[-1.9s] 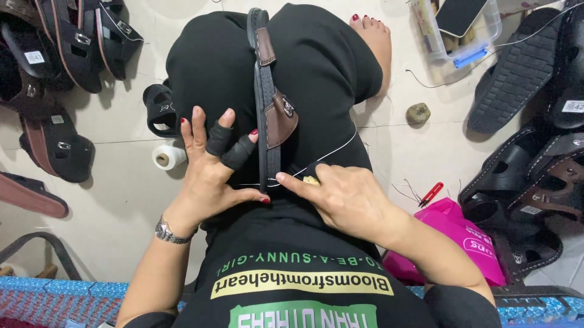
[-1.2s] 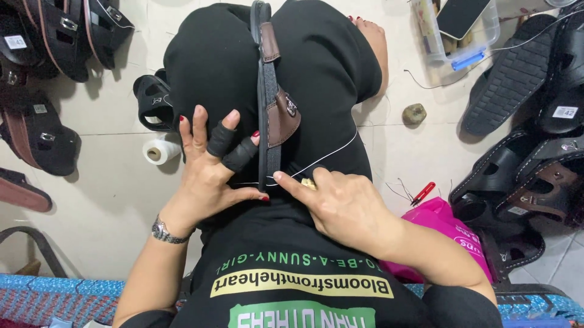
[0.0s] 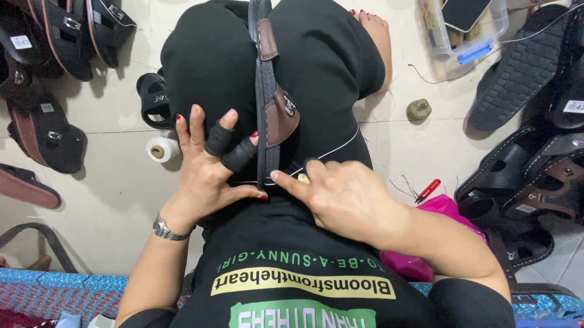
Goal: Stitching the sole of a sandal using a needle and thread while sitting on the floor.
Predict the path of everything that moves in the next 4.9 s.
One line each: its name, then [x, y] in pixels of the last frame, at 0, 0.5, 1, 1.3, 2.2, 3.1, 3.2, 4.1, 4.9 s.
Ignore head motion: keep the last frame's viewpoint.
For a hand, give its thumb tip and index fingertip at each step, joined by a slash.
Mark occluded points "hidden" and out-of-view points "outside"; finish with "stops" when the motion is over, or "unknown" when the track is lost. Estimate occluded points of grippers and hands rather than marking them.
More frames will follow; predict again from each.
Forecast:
sandal with brown straps: [270, 98] [278, 101] [278, 101] [278, 101] [278, 101] [294, 110] [293, 109] [277, 101] [277, 101]
wooden-handled awl: [303, 179] hidden hidden hidden [347, 204] [325, 202] [326, 201] hidden hidden
white thread: [330, 151] [269, 192] [277, 181] [288, 193] [285, 193] [299, 201] [298, 202] [308, 170] [293, 175]
left hand: [266, 191]/[258, 136] [264, 197]/[251, 192] [280, 204]/[281, 190] [284, 207]/[284, 195] [267, 215]/[234, 181] [306, 198]/[278, 190] [308, 198]/[279, 189] [150, 177]/[133, 165] [203, 193]/[211, 198]
right hand: [309, 192]/[279, 170] [301, 189]/[295, 173] [306, 176]/[300, 169] [303, 177]/[294, 169] [327, 226]/[327, 176] [300, 217]/[305, 217] [303, 218]/[309, 219] unknown

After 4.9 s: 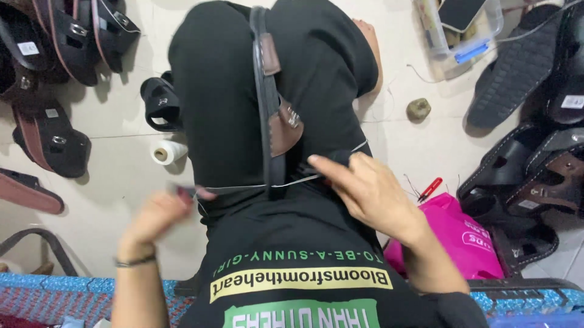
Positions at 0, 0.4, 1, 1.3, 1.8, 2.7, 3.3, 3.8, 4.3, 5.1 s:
wooden-handled awl: hidden [317, 183] [337, 196] [348, 203] [365, 214] [497, 135] [338, 177] [312, 190] [316, 187] [316, 181]
white thread: [292, 183] [281, 188] [268, 198] [280, 183] [287, 189] [296, 180] [289, 177] [284, 179] [254, 180] [253, 184]
left hand: [203, 200]/[210, 205] [271, 203]/[256, 135] [261, 209]/[246, 191] [273, 202]/[271, 184] [277, 204]/[252, 171] [133, 171]/[111, 161] [156, 161]/[164, 154] [240, 202]/[236, 185] [223, 200]/[234, 199] [195, 177]/[193, 193]
right hand: [327, 181]/[317, 158] [315, 195]/[288, 176] [300, 194]/[299, 180] [306, 192]/[305, 188] [368, 222]/[340, 188] [476, 126]/[494, 94] [314, 177]/[318, 179] [293, 188]/[291, 169] [295, 183]/[296, 173] [317, 183]/[300, 164]

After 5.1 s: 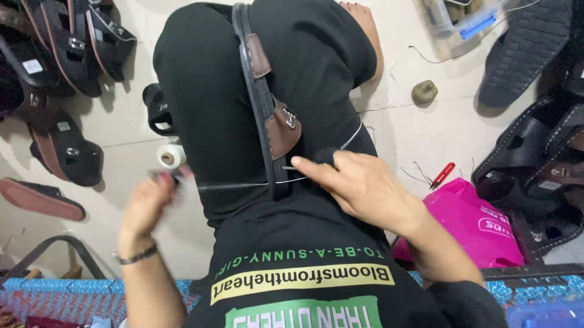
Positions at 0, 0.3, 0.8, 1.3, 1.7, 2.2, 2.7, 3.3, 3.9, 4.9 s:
sandal with brown straps: [267, 106] [268, 108] [278, 105] [281, 105] [276, 108] [276, 108] [276, 108] [273, 105] [260, 109] [260, 109]
wooden-handled awl: [314, 177] [314, 174] [331, 174] [347, 174] [360, 173] hidden hidden [321, 172] hidden [353, 164]
white thread: [255, 185] [277, 186] [275, 181] [276, 173] [293, 180] [297, 173] [295, 174] [287, 178] [268, 188] [301, 169]
left hand: [198, 183]/[197, 198] [254, 194]/[215, 131] [279, 196]/[259, 158] [289, 197]/[279, 186] [268, 204]/[236, 170] [241, 184]/[220, 169] [277, 200]/[246, 160] [272, 200]/[242, 135] [258, 213]/[257, 209] [295, 194]/[266, 152]
right hand: [314, 178]/[296, 160] [313, 184]/[284, 169] [302, 186]/[289, 165] [303, 184]/[293, 175] [332, 199]/[322, 162] [352, 157]/[353, 158] [322, 174]/[316, 163] [315, 182]/[292, 166] [302, 178]/[301, 167] [327, 170]/[323, 168]

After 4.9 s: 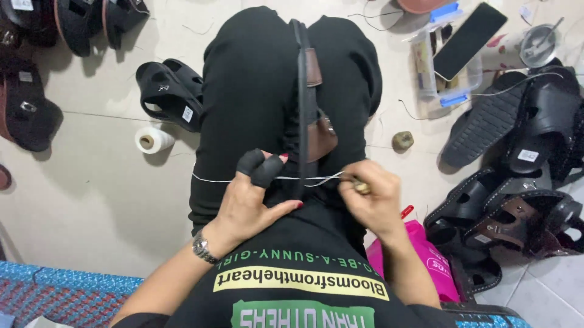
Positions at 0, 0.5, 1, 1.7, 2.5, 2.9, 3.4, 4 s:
wooden-handled awl: [360, 186] [351, 178] [338, 184] [320, 192] [325, 179] [319, 179] hidden hidden
white thread: [310, 179] [308, 176] [300, 182] [283, 183] [283, 177] [285, 178] [279, 187] [287, 173]
left hand: [297, 202]/[285, 155] [273, 189]/[268, 160] [266, 188]/[264, 164] [251, 212]/[237, 215] [224, 168]/[213, 109] [280, 196]/[282, 133] [272, 205]/[264, 179] [285, 191]/[281, 181]
right hand: [333, 186]/[331, 183] [330, 164]/[329, 163] [321, 185]/[316, 179] [304, 187]/[310, 180] [325, 193]/[307, 169] [325, 193]/[303, 168] [310, 186]/[304, 167] [313, 185]/[307, 177]

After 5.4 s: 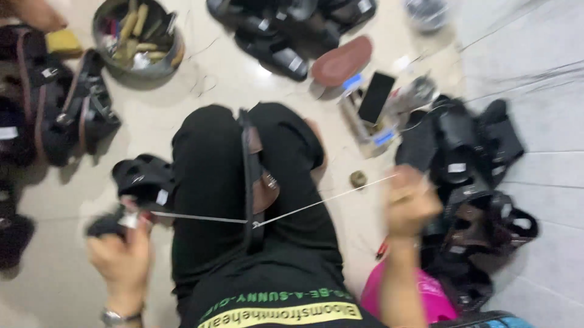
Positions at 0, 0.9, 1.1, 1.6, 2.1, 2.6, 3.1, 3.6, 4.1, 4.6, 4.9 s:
wooden-handled awl: hidden [283, 222] [334, 199] [353, 211] stops
red thread snips: [381, 250] [381, 250] [381, 250] [379, 234] [377, 223] [322, 188] [288, 202] [262, 220] [248, 221] [298, 201] [265, 206]
white thread: [260, 223] [249, 230] [247, 224] [235, 232] [252, 207] [256, 223] [260, 223] [254, 222] [253, 227] [207, 217] [241, 213]
left hand: [147, 223]/[135, 228] [237, 261]/[210, 280] [160, 268]/[165, 260] [127, 225]/[117, 205] [201, 214]/[205, 196] [295, 249]/[271, 248] [314, 271]/[290, 272] [313, 269]/[305, 269] [312, 275]/[307, 275] [169, 169]/[152, 177] [237, 219]/[218, 236]
right hand: [378, 175]/[401, 191] [269, 215]/[272, 219] [317, 206]/[316, 197] [369, 220]/[370, 220] [387, 221]/[388, 219] [322, 197]/[330, 178] [299, 207]/[286, 184] [263, 225]/[260, 211] [253, 224]/[250, 212] [299, 215]/[296, 198] [272, 215]/[269, 200]

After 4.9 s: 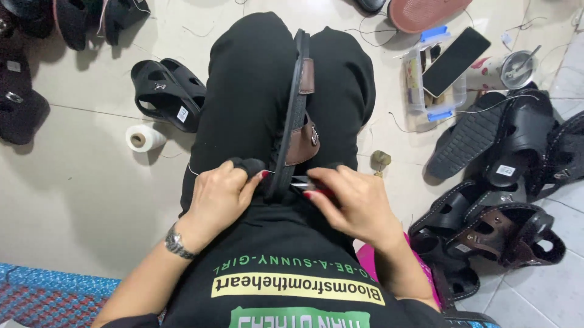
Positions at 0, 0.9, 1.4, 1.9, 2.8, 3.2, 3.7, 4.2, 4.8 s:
sandal with brown straps: [296, 120] [358, 100] outside stops
wooden-handled awl: [378, 174] [378, 174] [378, 174] [398, 176] [517, 190] [383, 170] [354, 135] [335, 192] [320, 182]
red thread snips: [315, 186] [321, 152] [533, 204] [422, 216] stops
black sandal: [164, 94] [164, 94] [164, 94] [164, 94] [220, 48] [323, 119] [320, 111] [325, 120] [328, 114]
white thread: [271, 172] [198, 84] [134, 87] [165, 117] [236, 185] [219, 182] [240, 182] [244, 155] [248, 120]
left hand: [267, 179]/[241, 192] [183, 104]/[168, 93] [131, 100]/[112, 99] [202, 110]/[192, 105] [226, 154]/[200, 123] [305, 189]/[279, 167] [324, 186]/[307, 175] [221, 139]/[179, 123] [297, 212]/[306, 146]
right hand: [312, 189]/[311, 170] [320, 162]/[348, 143] [475, 191]/[503, 190] [374, 191]/[380, 185] [493, 152]/[511, 132] [354, 143]/[364, 126] [329, 133]/[332, 110] [356, 208]/[341, 178] [346, 200]/[320, 182]

